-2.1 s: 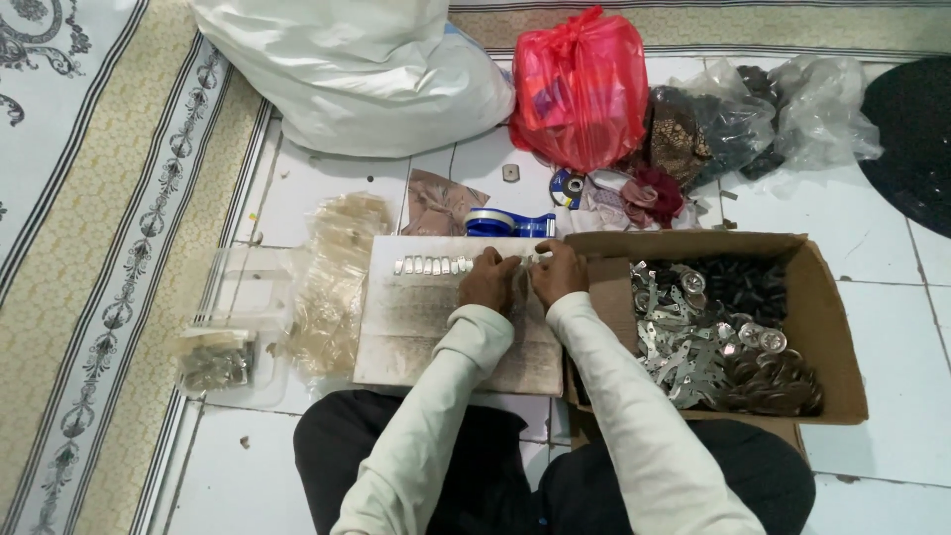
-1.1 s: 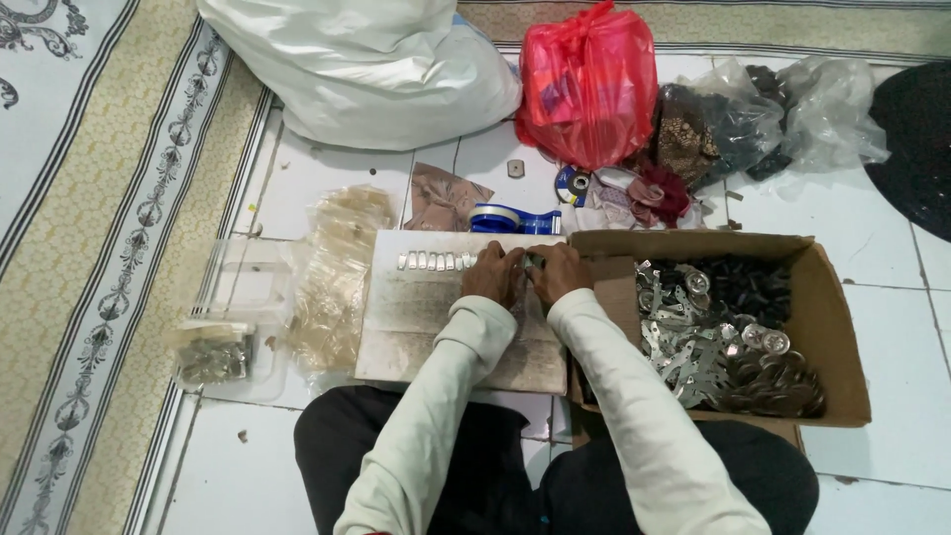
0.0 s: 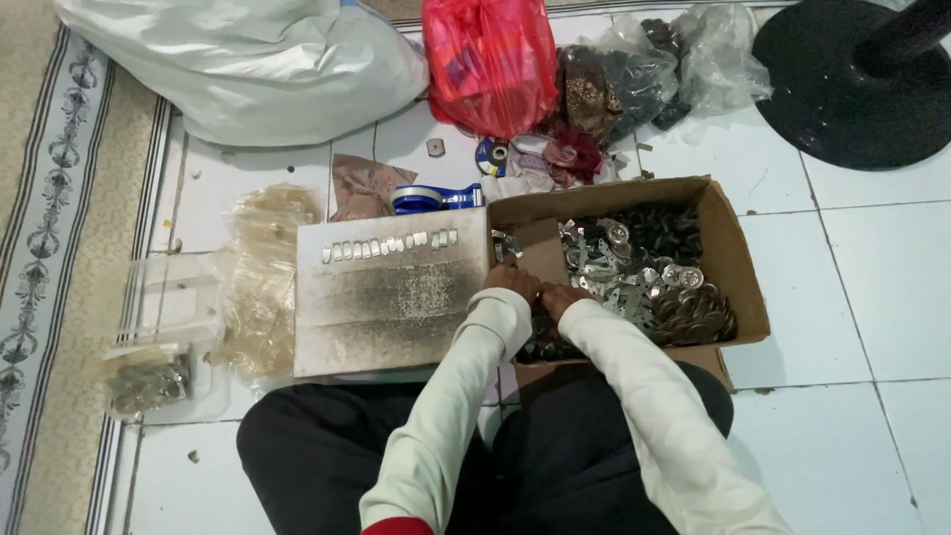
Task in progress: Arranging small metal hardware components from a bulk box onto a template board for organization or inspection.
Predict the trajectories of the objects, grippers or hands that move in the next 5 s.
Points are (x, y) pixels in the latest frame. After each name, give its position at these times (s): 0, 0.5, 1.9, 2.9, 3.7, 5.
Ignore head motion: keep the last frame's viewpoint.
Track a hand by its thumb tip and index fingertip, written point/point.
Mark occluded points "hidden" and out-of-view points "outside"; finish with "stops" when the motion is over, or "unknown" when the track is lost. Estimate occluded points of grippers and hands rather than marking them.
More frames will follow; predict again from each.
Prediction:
small silver metal clip: hidden hidden (529, 288) (525, 274) (529, 266) (529, 279)
small silver metal clip: hidden hidden (543, 296) (544, 287) (538, 271) (548, 275)
left hand: (518, 287)/(519, 298) (524, 278)/(524, 286) (524, 296)/(532, 281) (528, 279)/(524, 265) (528, 273)/(528, 259) (531, 271)/(530, 267)
right hand: (547, 313)/(545, 302) (545, 328)/(552, 321) (539, 302)/(541, 289) (547, 285)/(549, 281) (540, 280)/(548, 274) (553, 269)/(558, 267)

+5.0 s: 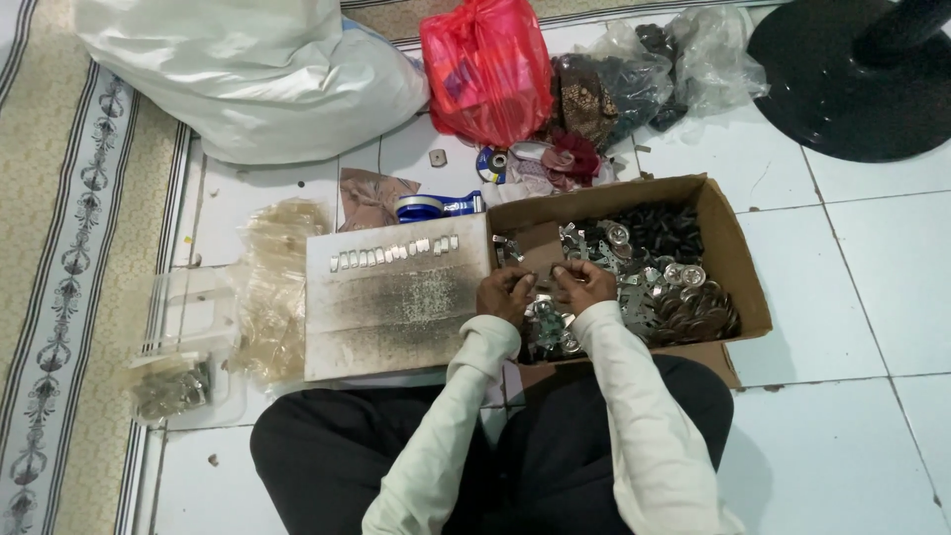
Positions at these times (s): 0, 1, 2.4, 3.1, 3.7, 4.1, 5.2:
small silver metal clip: (532, 285) (333, 301) (342, 298) (341, 289) stops
small silver metal clip: (551, 281) (372, 313) (356, 296) (353, 288) stops
left hand: (531, 277)/(530, 273) (320, 313)/(316, 305) (324, 307)/(318, 301) (386, 305)/(383, 293) (528, 293)/(534, 289) (522, 302)/(522, 307) (535, 277)/(544, 269)
right hand: (553, 274)/(559, 272) (355, 312)/(351, 299) (341, 309)/(338, 290) (515, 270)/(511, 252) (547, 317)/(545, 299) (545, 315)/(548, 321) (561, 293)/(563, 291)

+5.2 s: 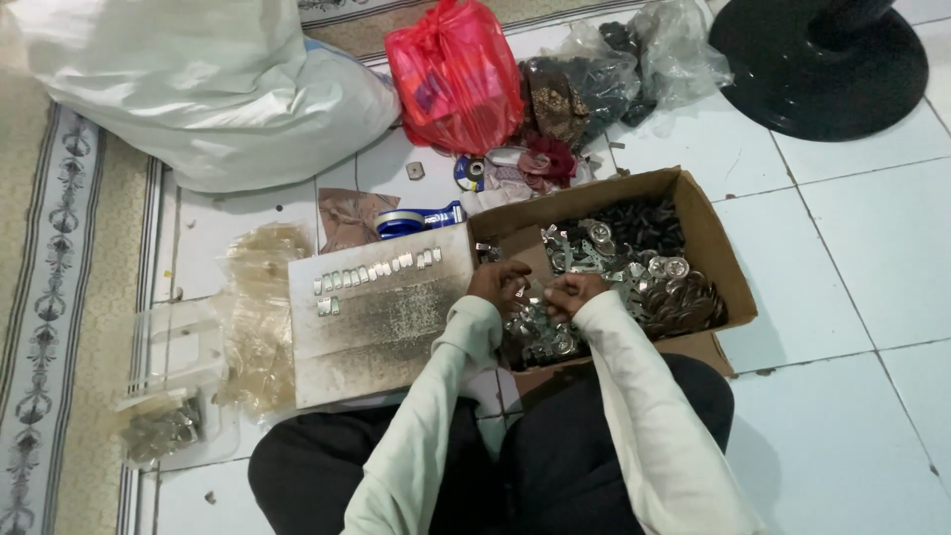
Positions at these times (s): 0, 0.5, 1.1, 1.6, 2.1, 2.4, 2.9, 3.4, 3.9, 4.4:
small silver metal clip: (523, 285) (516, 285) (513, 286) (513, 278) (496, 290) (393, 308) (348, 302) (336, 312) stops
small silver metal clip: (547, 296) (530, 290) (535, 283) (528, 276) (510, 288) (428, 302) (349, 302) stops
left hand: (520, 281)/(528, 272) (518, 285)/(510, 271) (514, 288)/(506, 275) (512, 288)/(505, 274) (500, 291)/(493, 277) (394, 311)/(389, 305) (342, 307)/(341, 298) (334, 331)/(332, 328) (342, 336)/(337, 330) (344, 339)/(337, 326)
right hand: (547, 295)/(550, 292) (536, 297)/(535, 289) (536, 286)/(545, 275) (529, 285)/(537, 279) (509, 295)/(514, 292) (429, 310)/(433, 306) (348, 312)/(352, 305) (354, 310)/(357, 302) (348, 320)/(342, 305) (347, 322)/(348, 303)

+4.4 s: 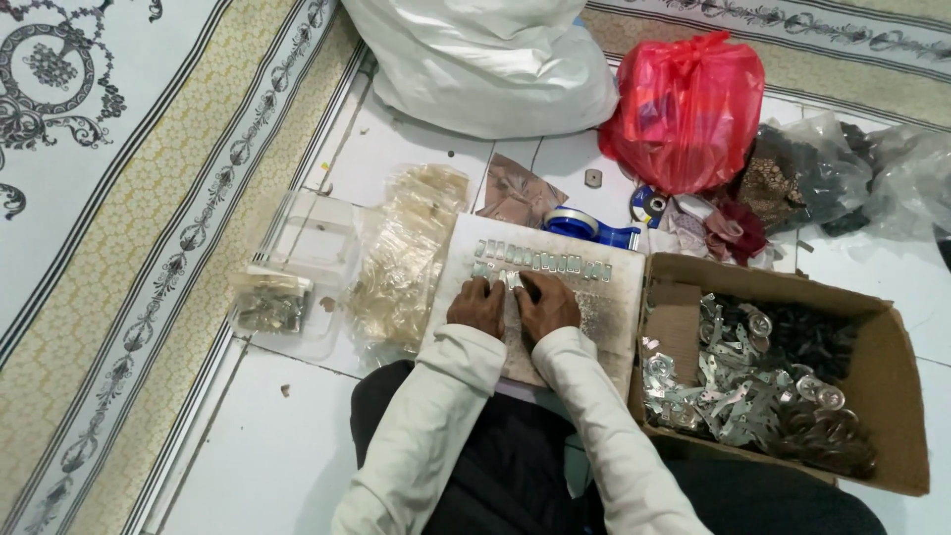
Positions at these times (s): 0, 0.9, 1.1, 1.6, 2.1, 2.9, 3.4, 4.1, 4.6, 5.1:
small silver metal clip: (514, 278) (533, 277) stops
small silver metal clip: hidden hidden hidden hidden (694, 327) (695, 315) (685, 317) (572, 301) (530, 279) (522, 279)
small silver metal clip: hidden hidden hidden hidden (696, 334) (718, 324) (702, 322) (625, 313) (550, 279) (538, 281)
left hand: (495, 304)/(498, 290) (586, 320)/(602, 311) (684, 343)/(698, 333) (678, 332)/(685, 308) (702, 320)/(697, 313) (696, 322)/(699, 308) (680, 317)/(693, 312) (574, 309)/(570, 300) (531, 283)/(527, 281) (532, 294)/(528, 288)
right hand: (515, 292)/(521, 275) (687, 342)/(686, 321) (665, 358)/(670, 327) (673, 334)/(667, 336) (702, 339)/(705, 326) (716, 331)/(723, 319) (705, 333)/(710, 319) (624, 323)/(628, 307) (552, 289)/(547, 275) (544, 291)/(546, 272)

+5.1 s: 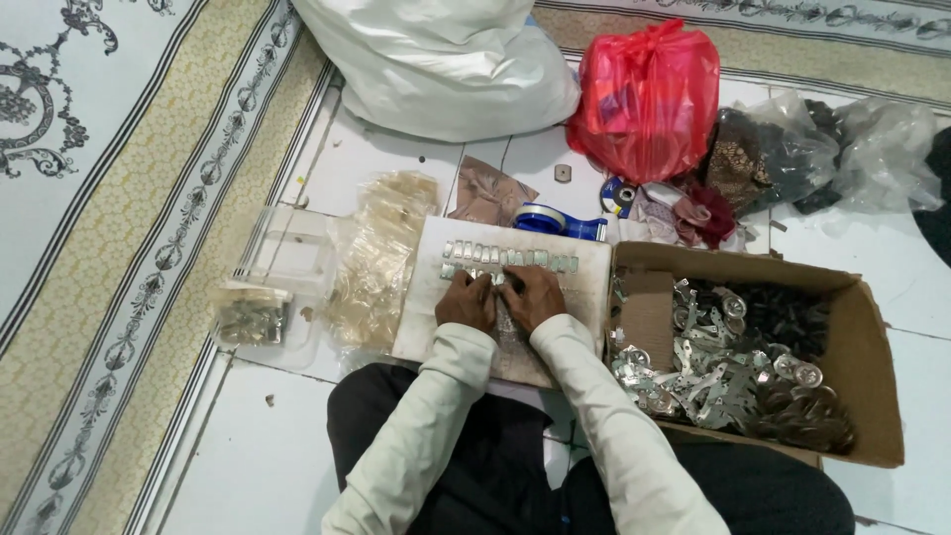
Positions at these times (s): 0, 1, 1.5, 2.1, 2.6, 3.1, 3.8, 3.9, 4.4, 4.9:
small silver metal clip: hidden hidden hidden hidden (661, 285) (664, 303) (509, 268) stops
small silver metal clip: hidden hidden hidden hidden (654, 310) (659, 321) (546, 282) (530, 277) (513, 268) (520, 272)
left hand: (494, 292)/(490, 285) (633, 321)/(644, 322) (621, 326)/(619, 336) (639, 322)/(636, 327) (654, 283)/(661, 278) (655, 289)/(657, 295) (501, 275)/(507, 269) (499, 273)/(507, 267) (499, 274)/(504, 274) (498, 290)/(505, 275)
right hand: (505, 287)/(505, 269) (657, 347)/(650, 330) (637, 346)/(634, 343) (635, 344)/(638, 361) (668, 323)/(667, 321) (672, 326)/(670, 312) (548, 295)/(547, 278) (531, 290)/(529, 274) (525, 276)/(519, 260) (640, 291)/(643, 276)

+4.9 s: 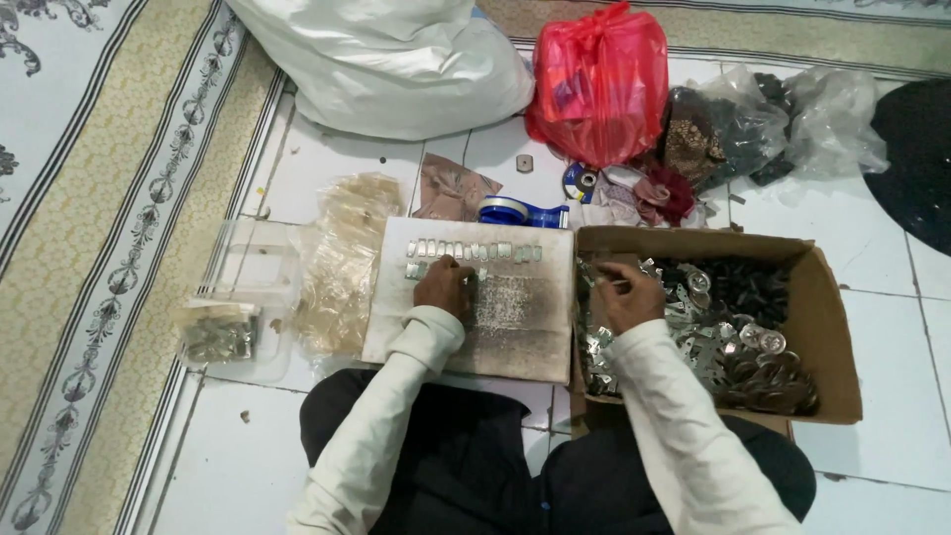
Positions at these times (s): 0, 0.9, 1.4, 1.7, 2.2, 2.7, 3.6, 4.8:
left hand: (463, 293)/(469, 278) (601, 322)/(605, 317) (607, 300)/(613, 295) (618, 302)/(613, 293) (618, 301)/(612, 283) (616, 293)/(615, 283) (610, 292)/(609, 286) (608, 292)/(609, 286)
right hand: (601, 283)/(603, 268) (608, 342)/(606, 327) (613, 309)/(619, 308) (624, 302)/(627, 300) (628, 298)/(635, 287) (623, 297)/(628, 292) stops

